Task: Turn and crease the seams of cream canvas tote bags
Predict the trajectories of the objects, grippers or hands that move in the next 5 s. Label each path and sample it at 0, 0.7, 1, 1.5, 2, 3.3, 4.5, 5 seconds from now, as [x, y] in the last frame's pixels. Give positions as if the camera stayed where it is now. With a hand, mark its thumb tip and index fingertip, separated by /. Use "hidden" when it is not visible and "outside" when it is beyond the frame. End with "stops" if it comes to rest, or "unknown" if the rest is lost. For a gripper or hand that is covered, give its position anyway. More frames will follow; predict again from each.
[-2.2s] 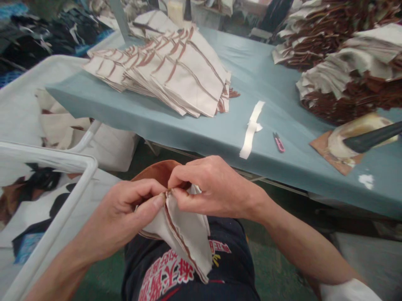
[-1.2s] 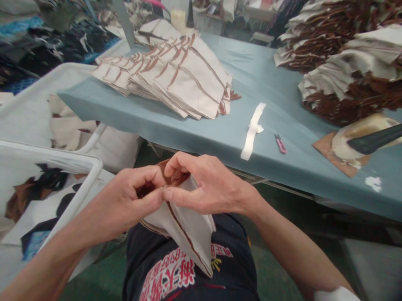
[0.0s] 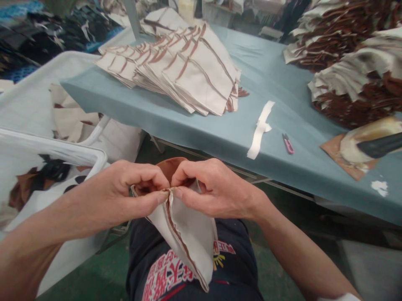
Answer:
cream canvas bag with brown lining: [183, 223] [181, 217] [175, 198] [187, 216] [187, 219] [189, 218] [199, 216] [221, 214]
left hand: [163, 191]/[159, 207] [159, 187]/[149, 195] [169, 183]/[149, 189] [173, 195]/[169, 207] [164, 195]/[161, 207] [164, 203]/[161, 209] [161, 181]/[164, 194] unknown
right hand: [178, 192]/[180, 196] [172, 183]/[167, 181] [172, 182]/[166, 167] [181, 197]/[182, 193] [179, 200]/[183, 197] [176, 193]/[179, 198] [180, 187]/[184, 190] [199, 187]/[208, 182]

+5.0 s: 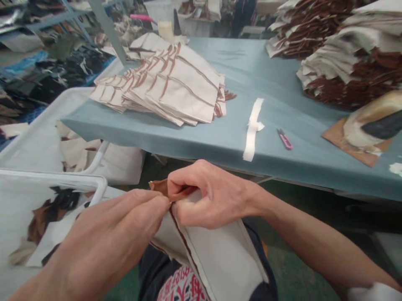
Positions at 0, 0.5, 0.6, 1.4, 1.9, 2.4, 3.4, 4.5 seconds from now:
cream canvas bag with brown lining: [204, 242] [215, 240] [215, 241] [199, 239] [196, 227] [194, 224] [178, 232] [187, 231]
right hand: [181, 213]/[189, 208] [192, 209]/[200, 209] [192, 206]/[199, 207] [189, 210]/[194, 214] [184, 196]/[198, 200] [181, 221]/[204, 206] [199, 165]/[215, 175] [200, 179]/[199, 182]

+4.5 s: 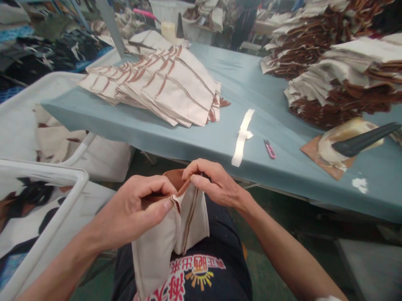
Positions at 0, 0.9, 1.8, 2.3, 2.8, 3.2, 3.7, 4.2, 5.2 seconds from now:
cream canvas bag with brown lining: [170, 230] [163, 232] [156, 235] [152, 232] [151, 233] [151, 234] [149, 238] [148, 234] [164, 239]
left hand: [171, 198]/[168, 211] [162, 193]/[160, 218] [152, 208]/[158, 225] [143, 213]/[148, 228] [144, 221]/[148, 236] [143, 221]/[146, 241] [149, 218]/[143, 236] [142, 206]/[141, 223] unknown
right hand: [188, 179]/[186, 182] [168, 204]/[179, 202] [165, 214]/[168, 213] [161, 210]/[159, 218] [148, 225]/[153, 226] [153, 221]/[161, 232] [164, 211]/[163, 217] [157, 212]/[158, 210] [172, 215]/[177, 210]

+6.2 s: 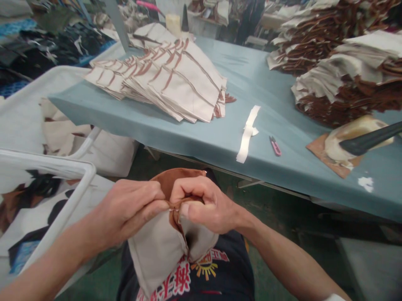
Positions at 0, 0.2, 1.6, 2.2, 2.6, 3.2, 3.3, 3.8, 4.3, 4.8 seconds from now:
cream canvas bag with brown lining: [170, 234] [176, 231] [175, 221] [162, 222] [179, 212] [178, 212] [177, 211] [182, 201] [181, 213] [175, 222]
left hand: [164, 204]/[156, 216] [172, 191]/[169, 205] [144, 201]/[131, 226] [161, 194]/[152, 216] [160, 184]/[161, 200] [171, 193]/[171, 206] [173, 189]/[171, 201] [175, 176]/[176, 187] [172, 188]/[174, 198] [167, 199]/[167, 218]
right hand: [181, 216]/[182, 217] [178, 218]/[180, 212] [190, 215]/[200, 201] [182, 200]/[182, 207] [207, 173]/[206, 175] [200, 177]/[197, 177] [194, 181]/[192, 177] [176, 182]/[185, 182] [184, 192]/[186, 200] [177, 206]/[180, 216]

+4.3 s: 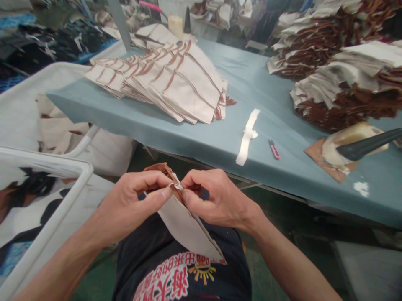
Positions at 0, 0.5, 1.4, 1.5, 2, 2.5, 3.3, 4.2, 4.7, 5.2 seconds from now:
cream canvas bag with brown lining: [182, 216] [176, 224] [172, 225] [172, 226] [169, 227] [170, 233] [166, 240] stops
left hand: [174, 190]/[175, 200] [168, 201]/[167, 220] [165, 215]/[164, 233] [165, 216]/[164, 235] [156, 214]/[152, 236] [150, 215]/[146, 235] [150, 229]/[155, 245] [156, 234]/[157, 252] [151, 227]/[150, 247] [148, 222]/[149, 237]
right hand: [185, 195]/[187, 202] [177, 209]/[181, 219] [169, 216]/[181, 217] [165, 220]/[182, 218] [155, 221]/[178, 222] [167, 210]/[184, 221] [156, 229]/[155, 235] [170, 225]/[164, 234] [164, 228]/[166, 232] [165, 231]/[164, 227]

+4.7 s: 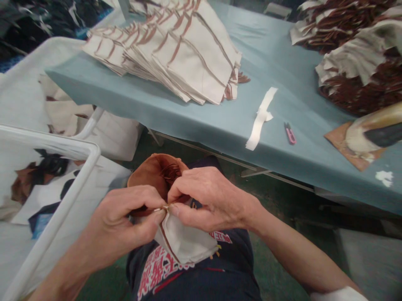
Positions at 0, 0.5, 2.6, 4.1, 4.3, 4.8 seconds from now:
cream canvas bag with brown lining: [175, 216] [175, 215] [189, 204] [186, 201] [182, 205] [174, 179]
left hand: [158, 204]/[158, 223] [155, 199]/[156, 214] [173, 189]/[176, 192] [157, 190]/[178, 182] [154, 183]/[162, 178] [158, 164]/[158, 185]
right hand: [172, 206]/[174, 210] [172, 209]/[172, 206] [181, 189]/[186, 191] [168, 171]/[178, 182] [178, 187]/[173, 186] [161, 158]/[161, 148]

